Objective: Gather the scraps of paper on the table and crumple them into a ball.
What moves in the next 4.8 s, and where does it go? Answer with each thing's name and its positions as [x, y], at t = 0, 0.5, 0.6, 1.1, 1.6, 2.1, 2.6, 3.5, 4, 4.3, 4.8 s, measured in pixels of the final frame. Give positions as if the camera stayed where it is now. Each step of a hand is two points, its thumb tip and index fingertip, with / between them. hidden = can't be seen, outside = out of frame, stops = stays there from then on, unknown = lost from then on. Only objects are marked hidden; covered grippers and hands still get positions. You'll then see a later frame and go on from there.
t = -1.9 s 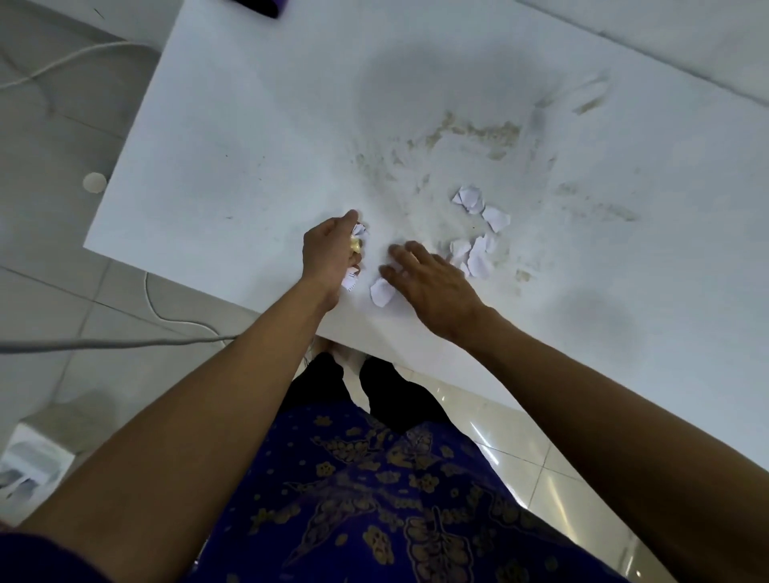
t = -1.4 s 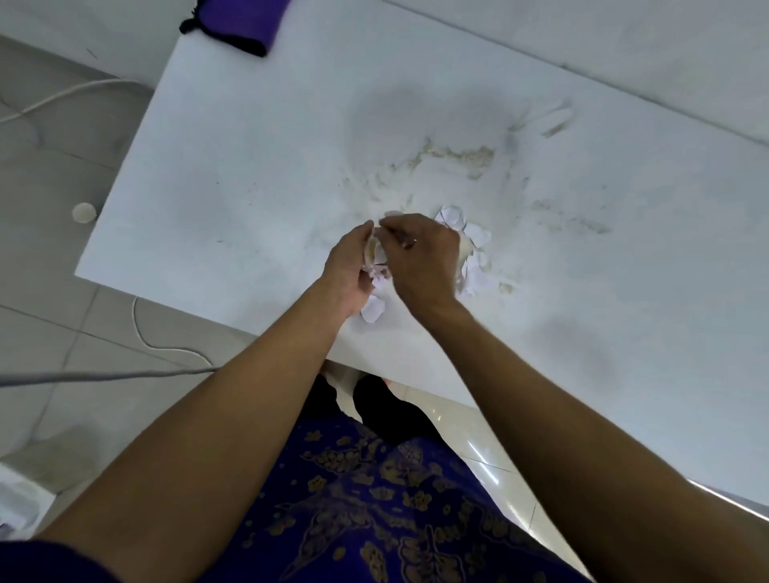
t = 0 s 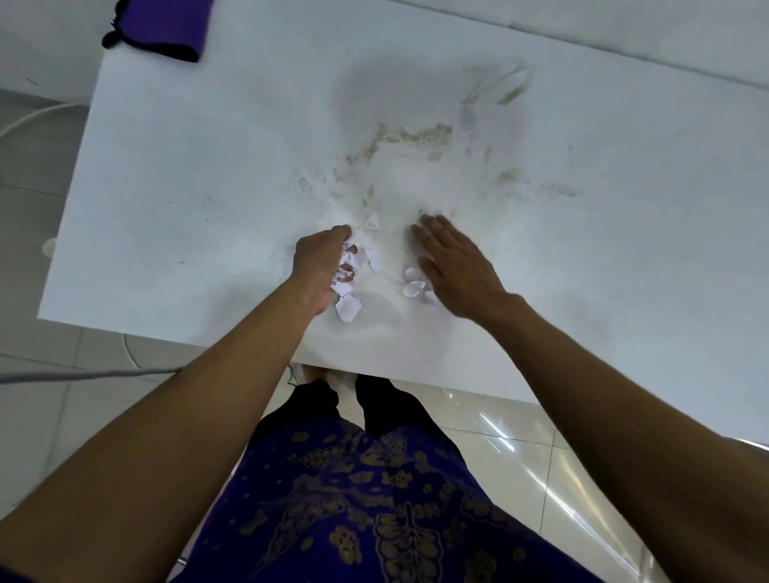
white paper scraps: [350, 264] [307, 281] [301, 284] [299, 297] [303, 295] [306, 290] [312, 283] [329, 256] [337, 264] [318, 266] [303, 277]
left hand: [350, 247]/[350, 253] [316, 255]/[316, 263] [310, 258]/[309, 268] [307, 269]/[309, 275] [310, 266]/[313, 274] [313, 261]/[317, 265] [315, 255]/[318, 259] [332, 232]/[353, 241] [341, 236]/[351, 244] [316, 245]/[317, 248] [304, 265]/[298, 267]
right hand: [424, 259]/[422, 223] [390, 302]/[402, 237] [401, 309]/[417, 237] [373, 287]/[404, 243] [348, 291]/[384, 219] [371, 275]/[378, 240] [376, 288]/[367, 283] [346, 268]/[330, 243] [350, 258]/[345, 236] [378, 269]/[381, 238] [375, 283]/[367, 253]

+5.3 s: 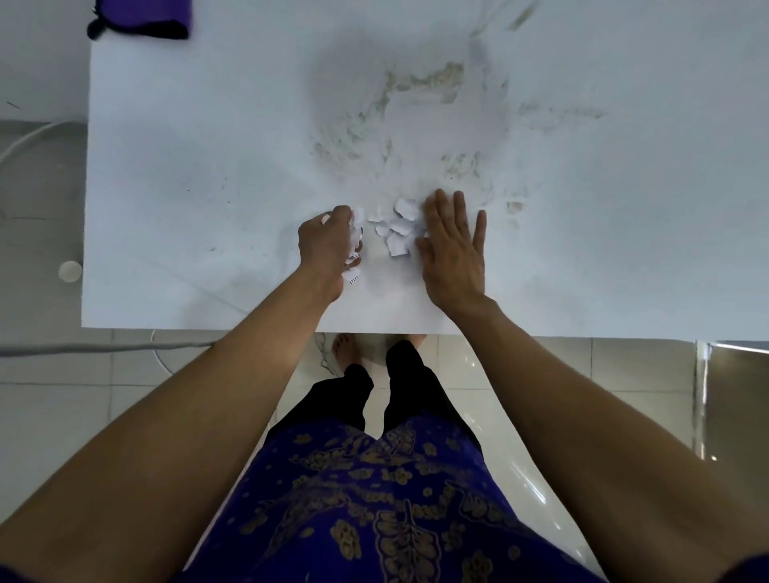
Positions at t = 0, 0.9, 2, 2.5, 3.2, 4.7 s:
white paper scraps: [354, 244] [338, 245] [337, 252] [320, 252] [331, 248] [568, 263]
left hand: [356, 228]/[356, 230] [336, 228]/[340, 234] [333, 241]/[337, 240] [321, 240]/[320, 237] [329, 235]/[334, 236] [567, 236]/[573, 247]
right hand: [428, 237]/[436, 198] [432, 221]/[433, 234] [426, 266]/[417, 215] [396, 261]/[386, 260] [440, 213]/[440, 217] [598, 267]/[586, 267]

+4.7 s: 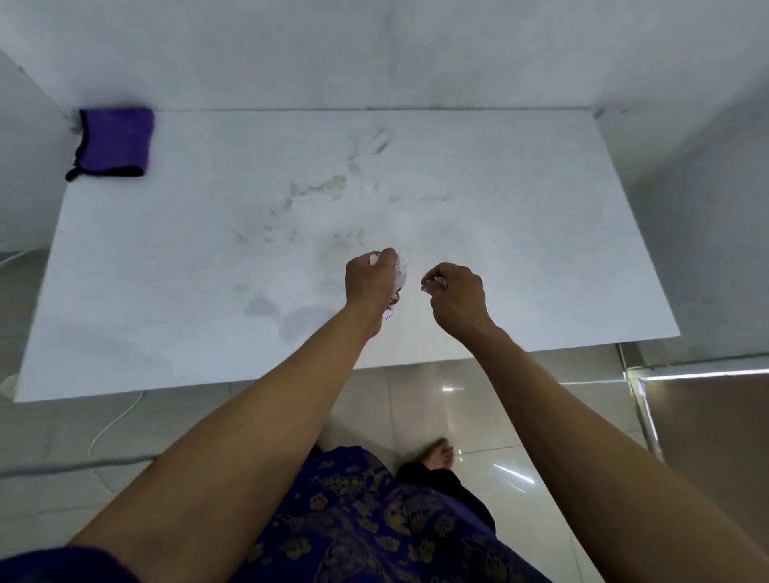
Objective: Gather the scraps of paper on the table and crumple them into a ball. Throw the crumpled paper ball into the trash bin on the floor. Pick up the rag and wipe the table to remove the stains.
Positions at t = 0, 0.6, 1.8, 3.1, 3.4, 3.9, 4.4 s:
white paper scraps: [396, 281] [561, 270] [585, 293] [521, 319] stops
left hand: [394, 264]/[398, 271] [634, 258]/[638, 261] [638, 254]/[631, 263] [551, 291]/[551, 301] [552, 289]/[548, 296] [622, 250]/[610, 251] [698, 175]/[676, 167]
right hand: [434, 288]/[425, 289] [643, 293]/[632, 287] [650, 274]/[647, 272] [564, 297]/[559, 297] [568, 292]/[568, 294] [615, 272]/[615, 258] [725, 190]/[718, 167]

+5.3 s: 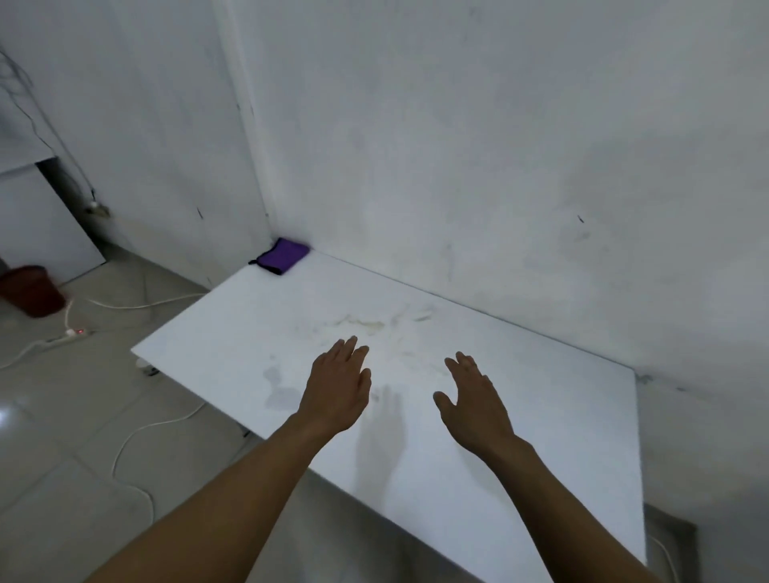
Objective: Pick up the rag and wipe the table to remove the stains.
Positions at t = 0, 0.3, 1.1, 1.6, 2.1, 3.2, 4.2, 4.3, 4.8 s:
purple rag with black trim: [282, 255] [282, 255] [282, 255] [282, 255] [276, 279] [200, 342] [206, 362] [205, 355] [229, 335]
left hand: [366, 368]/[362, 349] [303, 339]/[304, 323] [270, 258]/[269, 247] [276, 269]/[278, 259] [264, 290]/[267, 288] [181, 319]/[198, 310] [187, 344]/[199, 327] [187, 340]/[195, 323] [198, 321]/[207, 308]
right hand: [440, 389]/[451, 354] [380, 354]/[392, 323] [288, 268]/[298, 251] [282, 290]/[296, 281] [278, 297]/[289, 293] [186, 350]/[192, 328] [187, 356]/[205, 342] [179, 352]/[193, 334] [206, 333]/[220, 317]

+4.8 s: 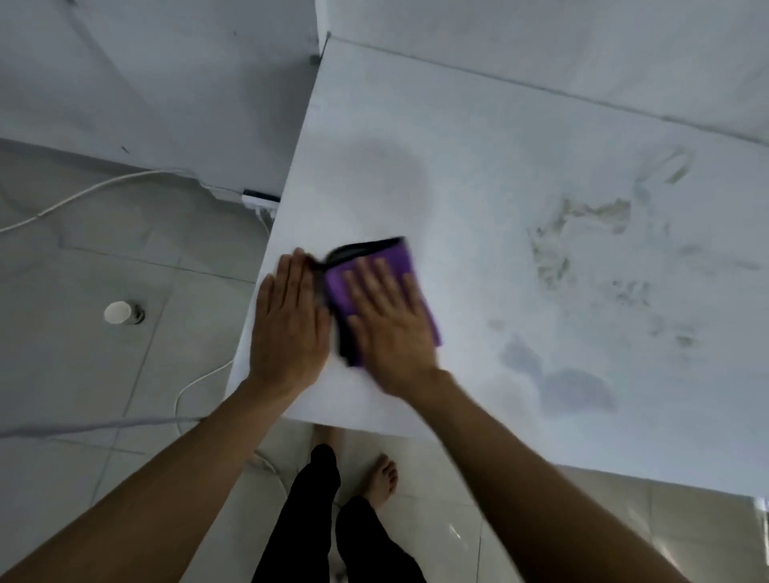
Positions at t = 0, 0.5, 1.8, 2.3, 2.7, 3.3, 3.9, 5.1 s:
purple rag with black trim: [379, 301] [440, 253] [465, 100] [380, 113] [336, 204] [437, 366] [531, 381] [512, 325]
left hand: [320, 301]/[305, 261] [393, 219]/[382, 185] [347, 145]/[342, 112] [344, 124]/[330, 97] [267, 197]/[270, 184] [377, 352]/[360, 322] [456, 341]/[446, 299] [447, 333]/[440, 296]
right hand: [353, 320]/[353, 276] [419, 258]/[430, 222] [449, 99]/[456, 77] [357, 119]/[365, 87] [316, 220]/[304, 188] [422, 392]/[406, 351] [514, 403]/[508, 359] [501, 346]/[489, 306]

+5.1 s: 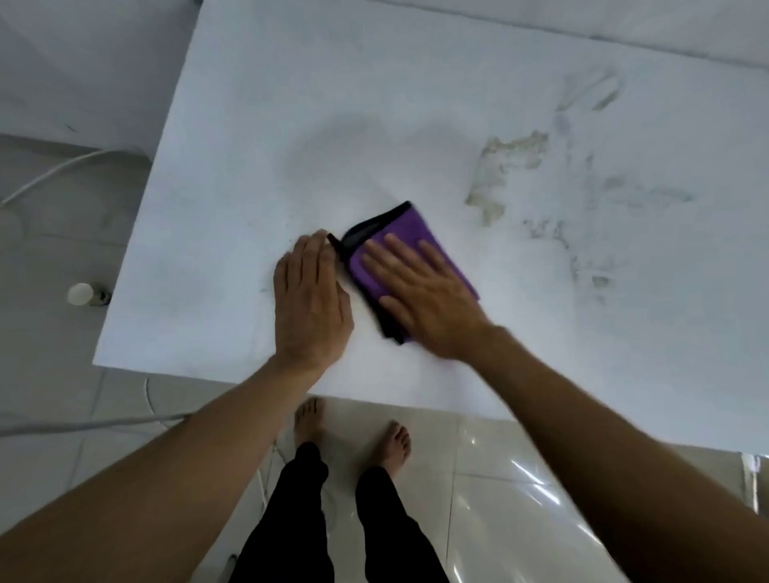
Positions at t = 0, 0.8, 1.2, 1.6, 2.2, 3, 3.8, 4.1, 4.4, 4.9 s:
purple rag with black trim: [405, 270] [523, 178] [459, 112] [486, 85] [366, 166] [351, 407] [594, 371] [534, 322] [621, 318] [618, 294]
left hand: [329, 281]/[325, 243] [370, 118]/[367, 96] [365, 111]/[365, 88] [368, 110]/[364, 86] [316, 144]/[330, 154] [300, 307]/[286, 357] [451, 314]/[446, 289] [464, 264]/[458, 237] [466, 258]/[462, 228] [466, 254]/[463, 226]
right hand: [388, 292]/[376, 251] [497, 175]/[519, 144] [439, 122]/[445, 94] [458, 83]/[480, 48] [343, 186]/[323, 153] [357, 391]/[329, 386] [561, 376]/[586, 333] [509, 340]/[509, 294] [592, 320]/[614, 285] [585, 301]/[605, 264]

